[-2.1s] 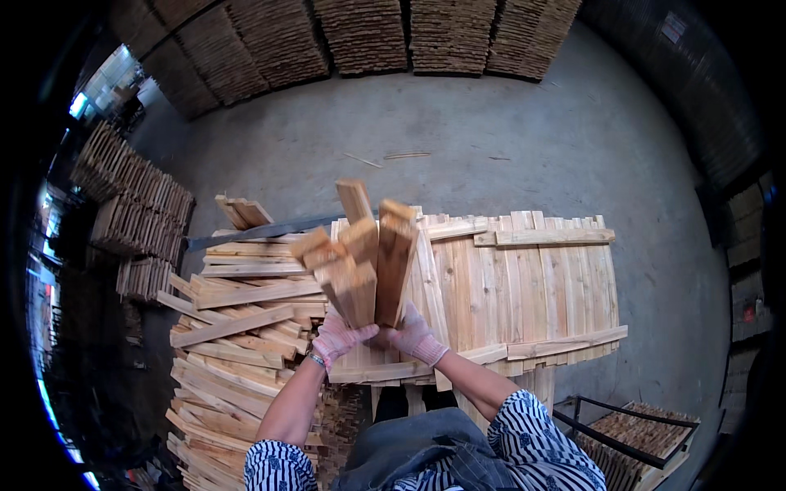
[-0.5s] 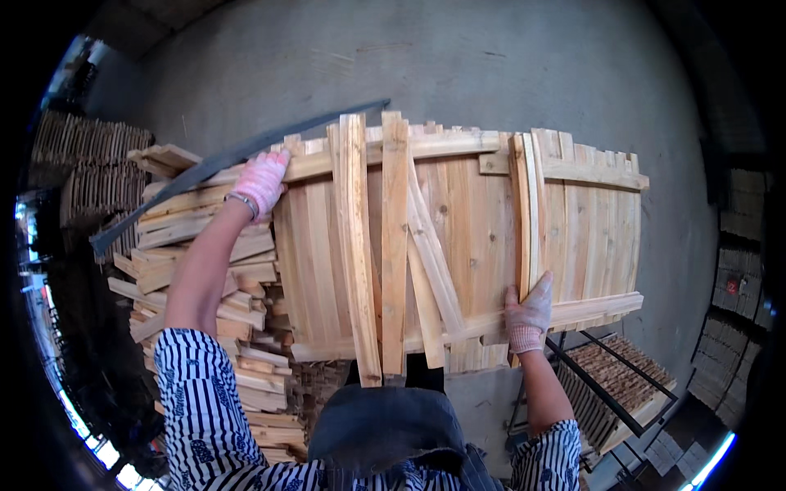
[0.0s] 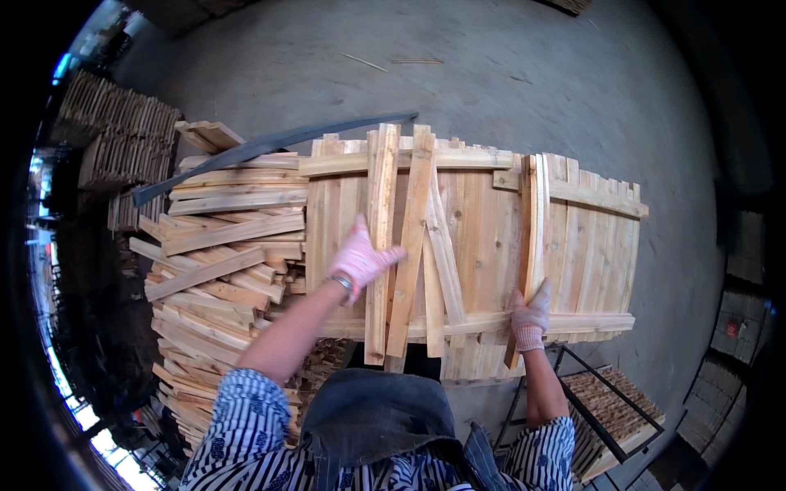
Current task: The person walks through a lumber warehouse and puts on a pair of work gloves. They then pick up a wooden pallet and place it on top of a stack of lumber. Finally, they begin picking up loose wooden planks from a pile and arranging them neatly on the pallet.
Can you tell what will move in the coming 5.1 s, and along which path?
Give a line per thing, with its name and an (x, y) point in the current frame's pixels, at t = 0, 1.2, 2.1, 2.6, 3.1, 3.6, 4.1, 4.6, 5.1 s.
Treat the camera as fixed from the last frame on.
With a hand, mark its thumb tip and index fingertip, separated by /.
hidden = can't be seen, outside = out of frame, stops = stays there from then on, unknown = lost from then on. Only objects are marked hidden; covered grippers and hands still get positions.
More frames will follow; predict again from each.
bundle of wooden planks: (381, 243) (319, 241) (338, 241) (335, 242) (341, 241) (341, 240) (341, 239) (331, 240) (322, 237)
narrow pale wooden plank: (443, 245) (443, 245) (447, 237) (376, 219) (372, 230) (361, 233) (357, 229) (340, 228) (339, 231)
left hand: (396, 245)/(355, 210) (325, 249)/(306, 231) (324, 246)/(312, 230) (323, 244)/(310, 228) (325, 248)/(310, 231) (330, 245)/(315, 233) (329, 263)/(310, 254) (323, 264)/(309, 255) (314, 264)/(303, 255)
right hand: (517, 293)/(551, 282) (377, 268)/(416, 235) (444, 263)/(471, 248) (368, 253)/(392, 239) (347, 250)/(383, 236) (355, 257)/(376, 219) (360, 251)/(385, 230) (340, 252)/(371, 228) (340, 256)/(372, 229)

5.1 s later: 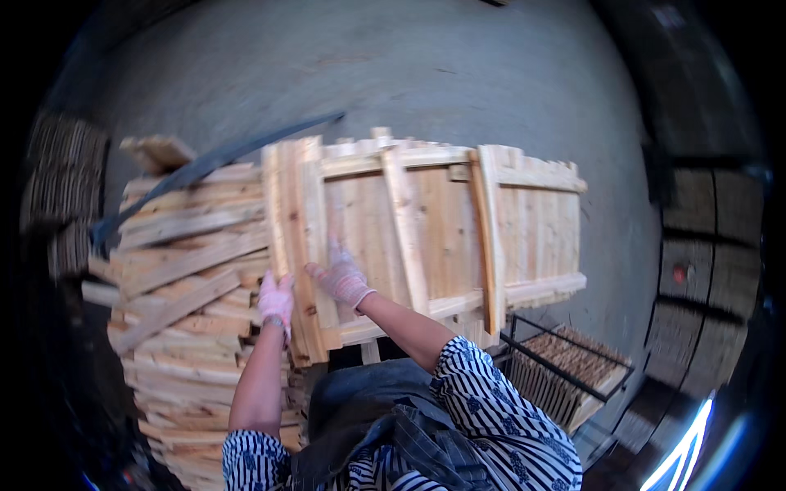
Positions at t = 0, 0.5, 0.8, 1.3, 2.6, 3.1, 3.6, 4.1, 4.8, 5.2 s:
small bunch of wooden planks: (490, 237) (490, 237) (487, 223) (460, 234) (352, 250) (355, 253) (339, 242) stops
pale wooden plank: (407, 233) (431, 216) (477, 217) hidden hidden hidden hidden hidden hidden hidden
bundle of pale wooden planks: hidden hidden hidden hidden hidden (204, 357) (204, 357) (209, 372) (185, 372) (177, 355)
left hand: (287, 277)/(271, 270) (325, 278)/(275, 253) (328, 273)/(277, 248) (321, 280)/(277, 256) (305, 278)/(273, 271) (308, 277)/(290, 270) (252, 390)/(242, 398) (223, 379)/(232, 391) (188, 400)/(200, 377) (193, 363)/(213, 356)
right hand: (315, 265)/(341, 233) (416, 246)/(440, 230) (469, 239)/(493, 213) (449, 253)/(472, 218) (350, 240)/(377, 224) (347, 239)/(383, 222) (305, 315)/(306, 305) (246, 325)/(265, 325) (200, 326)/(214, 322) (182, 338)/(196, 327)

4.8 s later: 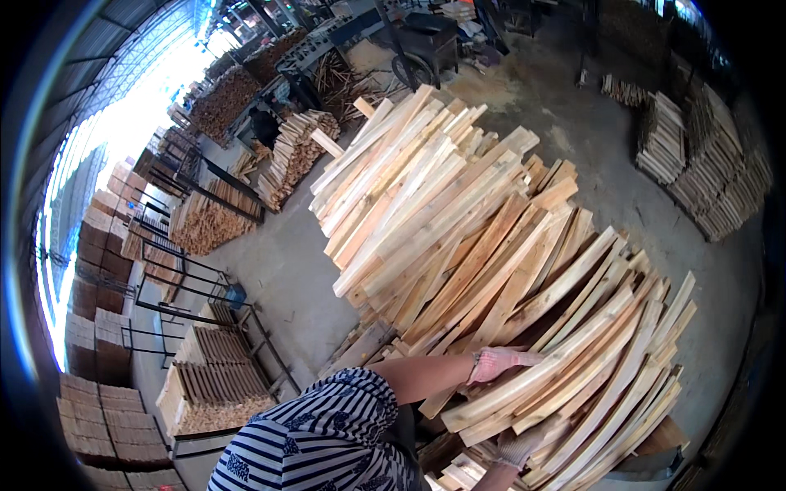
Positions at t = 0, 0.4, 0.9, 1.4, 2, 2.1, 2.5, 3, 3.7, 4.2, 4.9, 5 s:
bundle of pale wooden planks: (559, 362) (573, 364) (541, 385) (545, 374) (603, 470) outside outside outside outside outside outside outside
left hand: (544, 359)/(539, 357) (555, 386)/(536, 361) (538, 408)/(530, 380) (515, 408)/(504, 380) outside/(532, 467) outside outside outside outside outside outside outside
right hand: (562, 421)/(551, 402) (576, 403)/(566, 391) (531, 423)/(545, 412) (502, 416)/(522, 412) outside outside outside outside outside outside outside outside

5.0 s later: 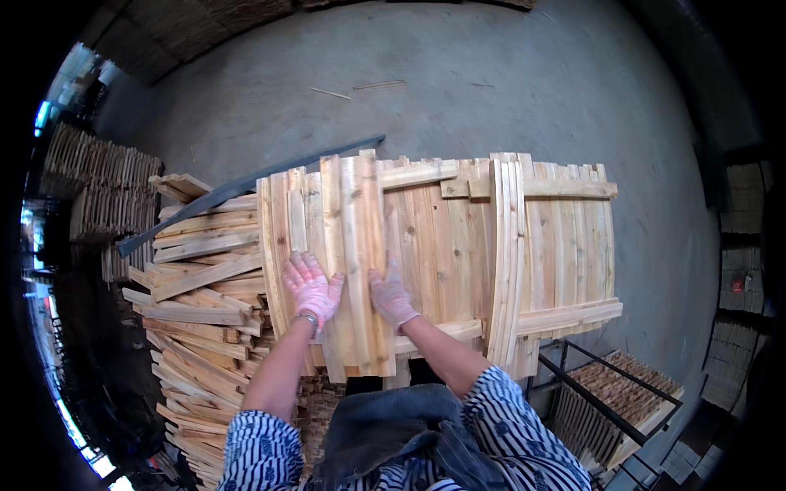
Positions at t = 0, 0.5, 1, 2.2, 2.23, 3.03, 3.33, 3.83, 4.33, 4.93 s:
bundle of pale wooden planks: (365, 264) (367, 261) (382, 263) (401, 260) (404, 257) (398, 267) stops
bundle of mixed wooden planks: hidden hidden hidden hidden hidden (202, 298) (198, 297) (190, 302) (184, 327) (180, 338)
left hand: (339, 273)/(304, 251) (341, 278)/(307, 253) (345, 280)/(309, 253) (344, 288)/(313, 251) (345, 285)/(315, 247) (256, 327)/(256, 326) (248, 313)/(275, 312) (237, 315)/(257, 315) (196, 336)/(188, 346) (185, 346)/(194, 343)
right hand: (375, 267)/(397, 250) (495, 273)/(535, 255) (391, 272)/(413, 249) (438, 267)/(444, 240) (457, 265)/(461, 237) (287, 280)/(288, 265) (221, 262)/(231, 246) (221, 274)/(238, 258) (221, 331)/(224, 321) (185, 337)/(205, 329)

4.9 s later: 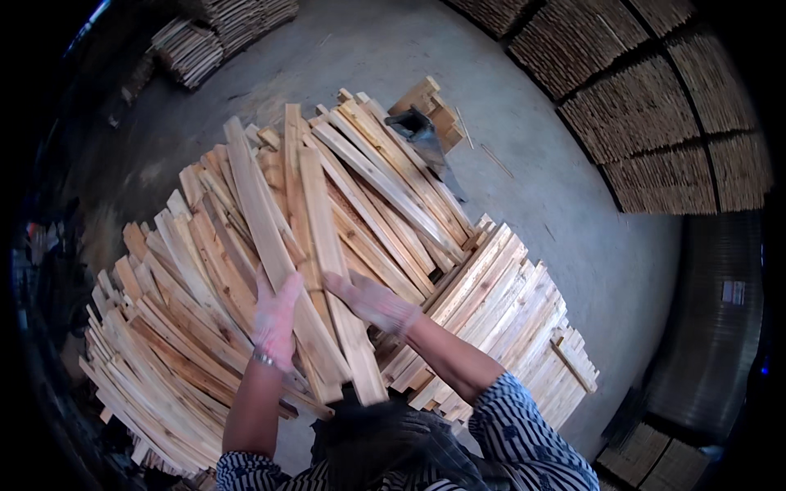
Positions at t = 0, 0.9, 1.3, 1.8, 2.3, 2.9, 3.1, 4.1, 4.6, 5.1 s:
bundle of mixed wooden planks: (305, 264) (344, 313) (496, 365) (533, 381) (566, 358) (542, 386) (529, 383) (539, 382) (534, 381) (547, 379)
left hand: (297, 275)/(280, 263) (384, 390)/(382, 365) (458, 475)/(475, 456) (505, 453)/(519, 421) (566, 389)/(554, 361) (559, 376)/(550, 372) (546, 373)/(533, 364) (516, 355)/(529, 321) (501, 355)/(511, 318) (501, 351)/(511, 312)
right hand: (326, 276)/(329, 273) (427, 403)/(431, 334) (505, 455)/(514, 380) (498, 415)/(547, 361) (564, 397)/(567, 358) (551, 390)/(561, 387) (544, 392)/(552, 388) (529, 395)/(551, 382) (511, 366)/(525, 358) (549, 380)/(565, 379)

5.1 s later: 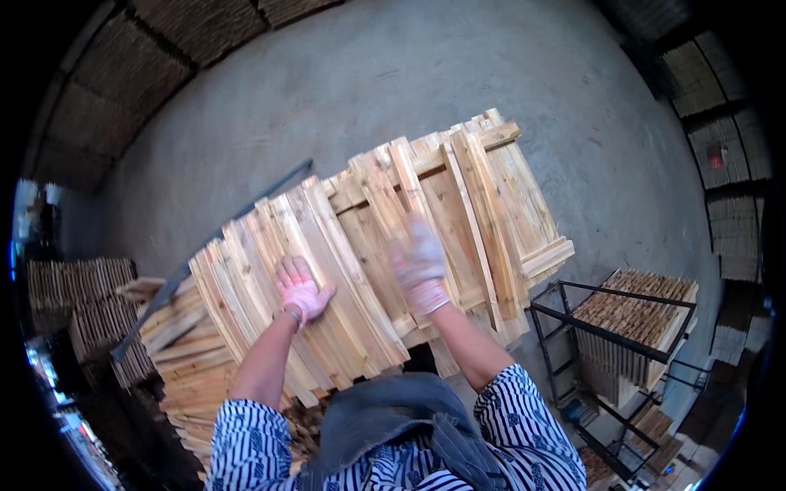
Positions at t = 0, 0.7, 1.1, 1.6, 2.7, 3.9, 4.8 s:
bundle of mixed wooden planks: (411, 233) (409, 248) (408, 252) (398, 242) (384, 257) (384, 257) hidden
pair of wooden planks: (488, 227) (488, 227) (488, 227) (488, 227) (476, 234) (419, 251) hidden
left hand: (332, 285)/(294, 256) (338, 287)/(301, 259) (337, 289)/(300, 262) (335, 289)/(298, 261) (336, 287)/(299, 258) (346, 261)/(326, 246) (224, 389)/(247, 401)
right hand: (391, 246)/(415, 212) (409, 266)/(429, 231) (408, 268)/(420, 242) (400, 255)/(418, 236) (473, 252)/(494, 221) (425, 237)/(444, 215) (238, 343)/(259, 343)

